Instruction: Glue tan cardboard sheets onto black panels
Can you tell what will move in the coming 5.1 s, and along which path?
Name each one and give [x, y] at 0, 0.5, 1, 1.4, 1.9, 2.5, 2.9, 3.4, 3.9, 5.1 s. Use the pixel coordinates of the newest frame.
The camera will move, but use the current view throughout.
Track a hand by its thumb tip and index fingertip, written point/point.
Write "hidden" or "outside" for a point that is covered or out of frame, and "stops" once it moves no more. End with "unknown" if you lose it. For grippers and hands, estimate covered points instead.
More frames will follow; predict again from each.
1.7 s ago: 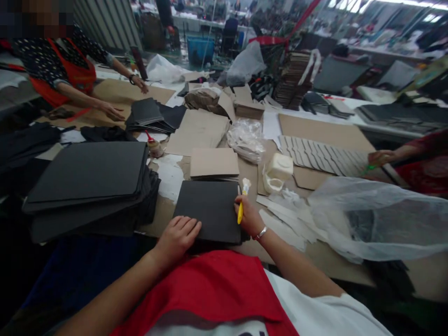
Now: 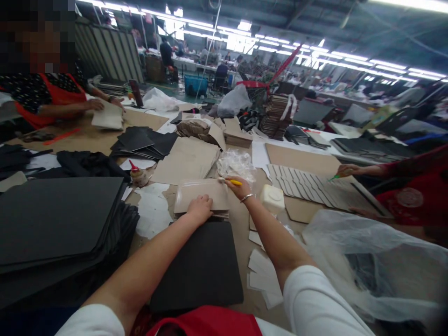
yellow-handled glue brush: [230, 181] [260, 213] [241, 209] [250, 224] [251, 269] [246, 263] [249, 264] [243, 260] [241, 259] [284, 239]
tan cardboard sheet: [202, 196] [202, 196] [196, 169] [199, 199] [200, 261] [197, 254] [198, 255] [197, 253] [196, 255] [198, 258]
left hand: [212, 213]/[211, 204] [210, 212]/[208, 205] [184, 182]/[183, 182] [192, 232]/[183, 217] [161, 269]/[158, 282] [163, 259]/[154, 274] [166, 264]/[157, 277] [166, 262]/[154, 275] [162, 265]/[153, 270] [199, 271]/[193, 255]
right hand: [226, 181]/[226, 180] [254, 212]/[250, 207] [232, 209]/[231, 207] [235, 223]/[243, 221] [238, 271]/[244, 267] [232, 264]/[239, 261] [236, 265]/[240, 261] [233, 265]/[237, 258] [226, 265]/[234, 257] [278, 235]/[270, 227]

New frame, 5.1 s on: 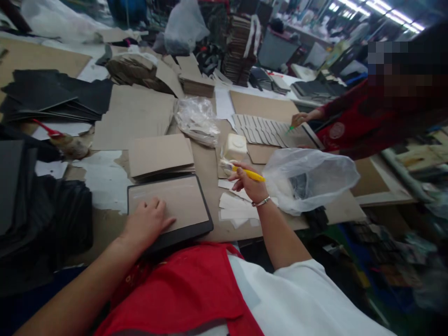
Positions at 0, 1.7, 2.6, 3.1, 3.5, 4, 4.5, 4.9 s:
yellow-handled glue brush: [244, 172] [246, 180] [244, 176] [226, 177] [208, 183] [207, 184] [199, 166] [199, 167]
thin white strip: hidden [239, 189] [221, 192] [184, 181] [151, 171] [165, 204] [160, 186] [162, 186]
left hand: [173, 216]/[164, 206] [172, 219]/[169, 204] [214, 202]/[226, 190] unknown
right hand: [237, 168]/[232, 165] [245, 183]/[244, 179] [228, 183]/[235, 173] [211, 179]/[220, 174] [191, 189]/[201, 181] [197, 193]/[200, 186] [190, 175]/[191, 168] [191, 176]/[192, 169]

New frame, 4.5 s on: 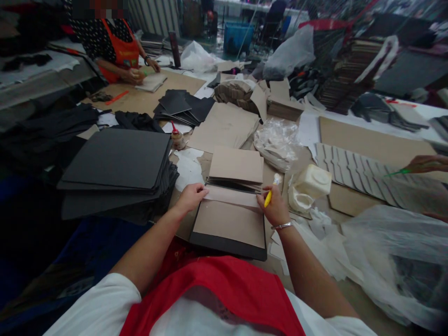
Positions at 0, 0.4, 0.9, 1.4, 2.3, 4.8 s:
yellow-handled glue brush: [272, 191] [270, 191] [269, 193] [268, 193] [280, 197] [310, 211]
black panel: [119, 159] [119, 159] [119, 159] [119, 159] [119, 159] [104, 146]
left hand: [209, 191]/[206, 195] [212, 189]/[205, 193] [213, 187]/[206, 193] [214, 188]/[206, 192] [248, 217]/[250, 199] [60, 143]/[44, 140]
right hand: [259, 196]/[263, 190] [258, 197]/[261, 191] [259, 197]/[262, 191] [259, 198]/[261, 191] [266, 196]/[272, 190] [284, 209]/[297, 199]

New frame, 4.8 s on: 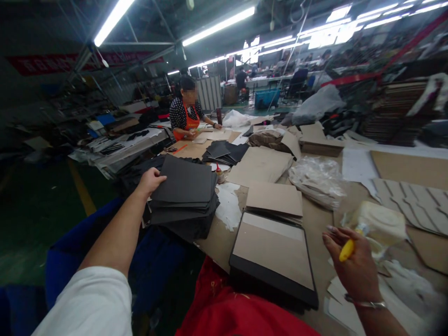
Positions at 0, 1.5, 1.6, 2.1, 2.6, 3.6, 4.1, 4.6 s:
yellow-handled glue brush: [354, 242] [302, 237] [318, 235] [274, 234] [265, 217] [327, 208] [271, 178] [310, 186]
black panel: [183, 180] [269, 252] stops
left hand: [165, 178]/[160, 176] [227, 220]/[228, 223] [224, 226]/[226, 230] [252, 282]/[256, 275] [265, 284]/[268, 273] [290, 237]/[286, 231] [289, 211]/[283, 210] [287, 215]/[282, 207]
right hand: [323, 237]/[337, 230] [292, 236]/[293, 229] [316, 231]/[308, 224] [268, 229]/[269, 231] [260, 213]/[262, 218] [317, 202]/[317, 206] [264, 178]/[264, 182] [304, 185]/[303, 186]

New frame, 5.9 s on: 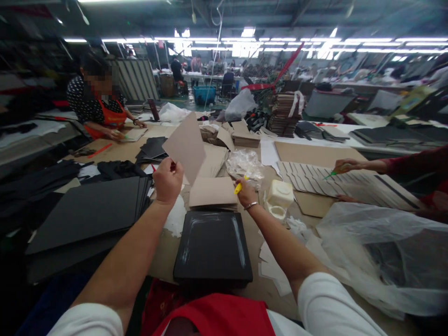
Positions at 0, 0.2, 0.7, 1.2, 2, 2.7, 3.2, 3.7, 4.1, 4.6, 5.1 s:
yellow-handled glue brush: [241, 185] [256, 191] [283, 224] [263, 235] [252, 234] [253, 234] [249, 232] [248, 210] [215, 212] [288, 227] [281, 243]
tan cardboard sheet: [186, 147] [202, 169] [234, 202] [215, 234] [211, 236] stops
left hand: [177, 164]/[177, 166] [190, 184]/[185, 183] [225, 217]/[219, 209] [183, 244]/[182, 252] [182, 243]/[178, 253] [185, 245]/[179, 255] [182, 246]/[176, 254] [186, 251]/[196, 247] [186, 252]/[196, 246] [193, 255]/[196, 248] [195, 257]/[196, 249]
right hand: [234, 185]/[234, 184] [246, 190]/[248, 189] [270, 219]/[276, 219] [249, 237]/[254, 235] [240, 240]/[244, 238] [242, 240]/[243, 238] [237, 241]/[240, 237] [247, 205]/[242, 207] [212, 207]/[215, 211] [281, 225]/[276, 220] [280, 247]/[276, 244]

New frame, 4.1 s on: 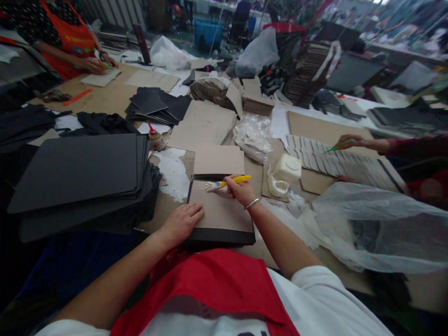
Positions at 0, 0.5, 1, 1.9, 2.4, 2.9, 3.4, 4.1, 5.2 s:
yellow-handled glue brush: [228, 183] [304, 204] [283, 215] [266, 197] [246, 188] [242, 204] [259, 184] [257, 178] [288, 215]
thin white strip: hidden hidden [280, 213] [236, 222] [230, 223] [221, 212] [223, 190] stops
left hand: [195, 219]/[205, 214] [203, 222]/[204, 216] [205, 224]/[205, 216] [216, 210]/[216, 210] [209, 211]/[211, 213] [212, 201]/[210, 207] [203, 187]/[200, 193] [199, 185]/[193, 188] [205, 210]/[200, 193]
right hand: [226, 178]/[227, 182] [298, 202]/[290, 196] [281, 219]/[277, 216] [259, 201]/[254, 190] [240, 191]/[237, 190] [230, 220]/[233, 209] [246, 189]/[251, 184] [245, 186]/[249, 180] [285, 220]/[279, 214]

